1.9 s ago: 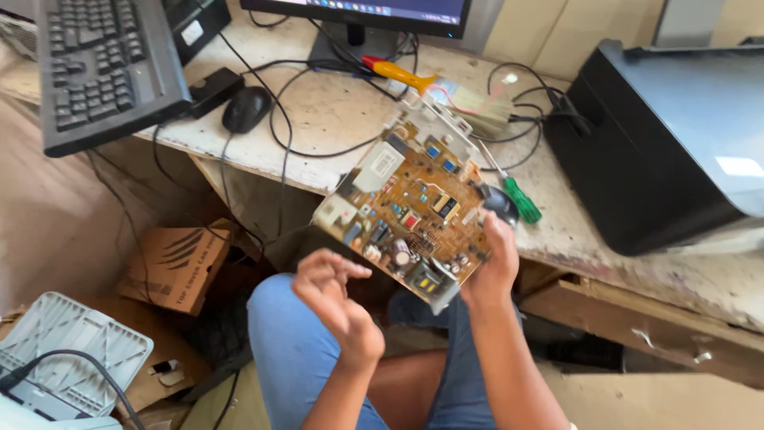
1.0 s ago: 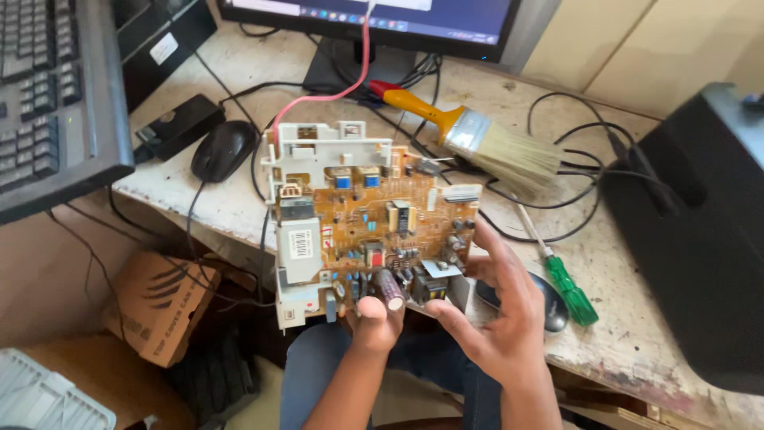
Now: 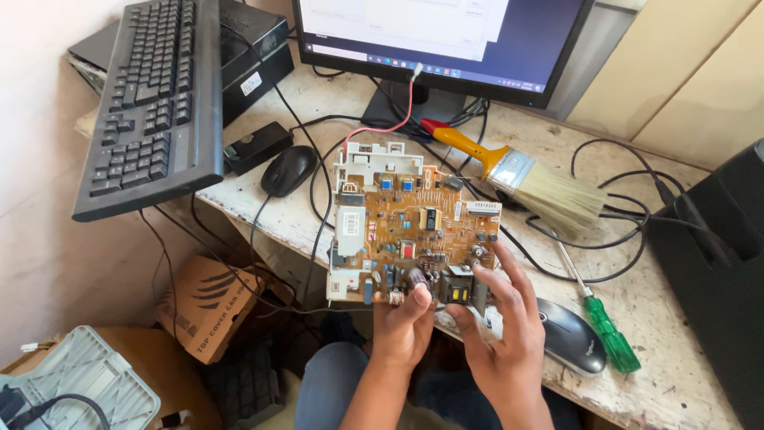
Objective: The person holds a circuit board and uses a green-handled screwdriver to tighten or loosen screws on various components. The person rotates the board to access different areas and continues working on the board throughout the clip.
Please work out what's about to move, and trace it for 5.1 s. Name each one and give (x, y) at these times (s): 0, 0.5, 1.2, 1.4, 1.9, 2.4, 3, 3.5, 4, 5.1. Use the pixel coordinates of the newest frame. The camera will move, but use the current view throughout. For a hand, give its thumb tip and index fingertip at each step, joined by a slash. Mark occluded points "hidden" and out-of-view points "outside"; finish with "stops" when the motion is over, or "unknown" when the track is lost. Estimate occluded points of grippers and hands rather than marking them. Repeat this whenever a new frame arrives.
brown circuit board: (409, 227) (411, 230) (412, 236) (412, 238) (406, 238) (299, 238) (360, 247) (495, 283) (495, 296) (499, 298)
green-handled screwdriver: (593, 306) (593, 306) (593, 306) (593, 306) (593, 306) (593, 306) (593, 306) (660, 329) (725, 376) (607, 325)
black and grey Logitech mouse: (566, 336) (566, 336) (566, 336) (566, 336) (566, 336) (509, 307) (427, 260) (367, 226) stops
left hand: (425, 292)/(413, 254) (425, 301)/(416, 262) (433, 317)/(366, 233) (430, 299)/(391, 243) (421, 293)/(387, 252) (329, 302)/(267, 270) (381, 315)/(328, 276) (481, 335)/(454, 270) (482, 341)/(452, 262) (489, 367)/(461, 280)
right hand: (450, 305)/(480, 266) (452, 304)/(482, 270) (452, 306)/(480, 279) (447, 309)/(471, 281) (493, 351)/(520, 299) (492, 335)/(513, 293) (476, 311)/(485, 253) (661, 332)/(698, 338) outside (581, 319)/(594, 299)

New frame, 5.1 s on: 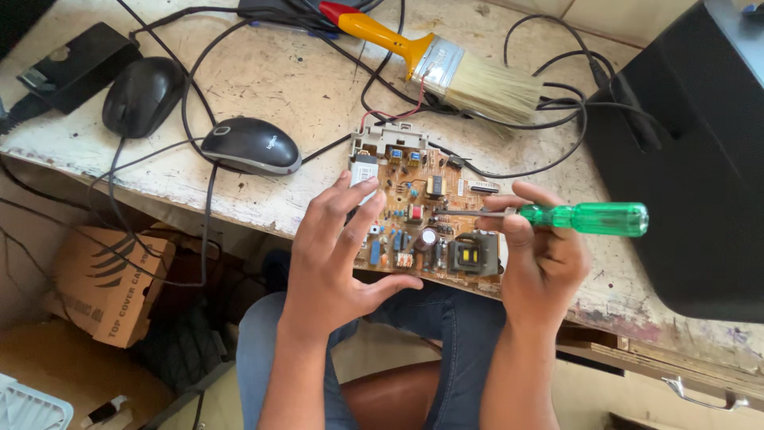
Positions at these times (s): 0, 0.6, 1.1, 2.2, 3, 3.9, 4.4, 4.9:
green-handled screwdriver: (540, 215) (534, 231) (548, 220) (503, 228) (481, 229) (610, 234) (582, 221) (578, 227)
left hand: (422, 285)/(378, 194) (356, 261)/(342, 201) (340, 251)/(344, 202) (342, 249)/(353, 214) (340, 246)/(352, 216) (349, 250)/(351, 222) (357, 251)/(349, 223) (359, 250)/(352, 224)
right hand: (513, 215)/(525, 190) (546, 256)/(568, 223) (569, 235)/(576, 216) (519, 232)/(641, 230) (498, 237)/(610, 231) (637, 256)/(757, 271) (596, 234)/(727, 255) (584, 235)/(721, 248)

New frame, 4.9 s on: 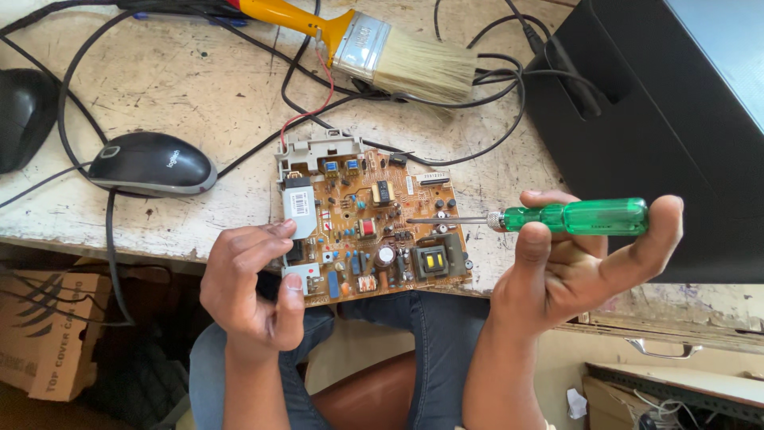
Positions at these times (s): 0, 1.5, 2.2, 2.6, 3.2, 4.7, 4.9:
brown circuit board: (370, 217) (370, 218) (327, 201) (303, 214) (265, 225) (245, 238) (246, 236)
green-handled screwdriver: (525, 219) (561, 243) (547, 230) (483, 215) (418, 312) (393, 358) (398, 342)
left hand: (297, 268)/(284, 241) (304, 276)/(295, 244) (254, 238)/(249, 233) (339, 329)/(292, 239) (305, 311)/(306, 243) (271, 308)/(300, 249) (270, 305)/(303, 248)
right hand: (535, 220)/(668, 219) (597, 249)/(721, 244) (576, 234)/(658, 235) (499, 229)/(553, 239) (435, 333)/(490, 339) (398, 378)/(417, 373) (407, 369)/(413, 338)

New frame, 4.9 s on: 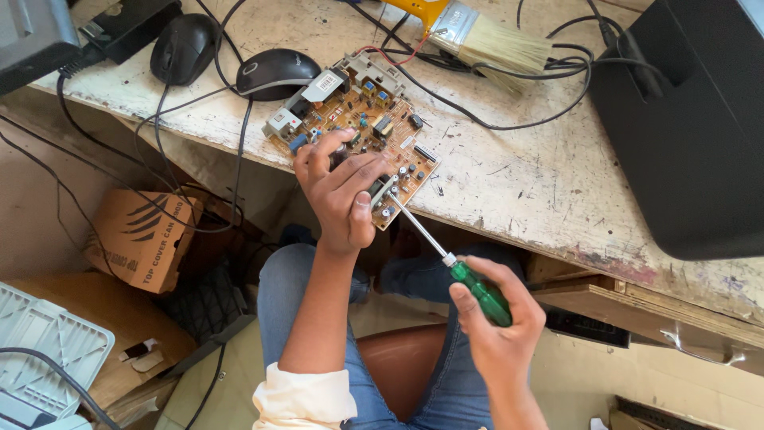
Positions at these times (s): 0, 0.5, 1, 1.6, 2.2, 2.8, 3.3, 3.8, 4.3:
green-handled screwdriver: (452, 263) (451, 256) (453, 255) (452, 253) (445, 255) (454, 245) stops
left hand: (365, 188)/(390, 162) (368, 193)/(389, 166) (372, 194)/(390, 163) (366, 189)/(389, 160) (359, 195)/(384, 160) (363, 195)/(388, 161) (385, 205)/(392, 166) stops
right hand: (458, 286)/(467, 262) (462, 272)/(459, 259) (467, 263)/(463, 250) (466, 255)/(457, 264) (452, 264)/(468, 247) (462, 257)/(482, 223) (461, 255)/(467, 233) (466, 256)/(484, 241) (463, 260)/(472, 239)

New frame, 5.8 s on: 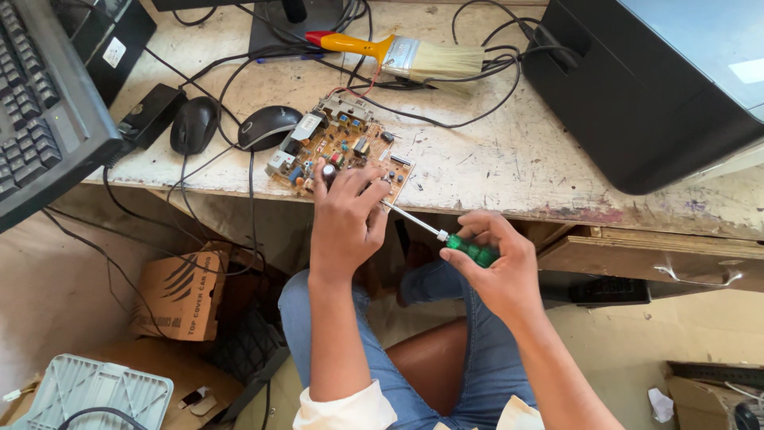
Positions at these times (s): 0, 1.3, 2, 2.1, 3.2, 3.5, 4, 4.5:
green-handled screwdriver: (443, 236) (522, 218) (435, 250) (430, 246) (434, 238) (433, 236) (435, 229) (428, 237)
left hand: (375, 205)/(385, 192) (444, 187)/(446, 176) (360, 211)/(363, 184) (358, 212)/(364, 186) (366, 219)/(365, 187) (361, 216)/(366, 186) stops
right hand: (446, 249)/(462, 221) (521, 230)/(538, 226) (441, 265)/(446, 241) (436, 262)/(440, 240) (439, 253)/(441, 228) (443, 247)/(439, 233) (450, 223)/(436, 241) (446, 253)/(430, 227)

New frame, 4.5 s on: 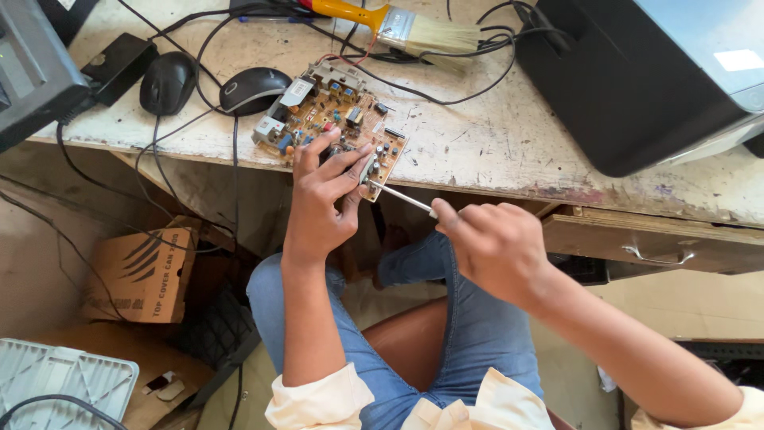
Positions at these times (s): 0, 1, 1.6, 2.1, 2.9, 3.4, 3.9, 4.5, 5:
left hand: (361, 184)/(371, 157) (357, 159)/(377, 146) (359, 157)/(379, 149) (357, 157)/(379, 147) (360, 152)/(380, 144) (356, 157)/(378, 144) (351, 161)/(378, 149) stops
right hand: (451, 230)/(436, 202) (447, 209)/(426, 219) (445, 208)/(429, 205) (440, 217)/(442, 183) (442, 213)/(419, 195) (439, 214)/(440, 199) (440, 221)/(441, 215) (440, 224)/(445, 206) (433, 228)/(447, 202)

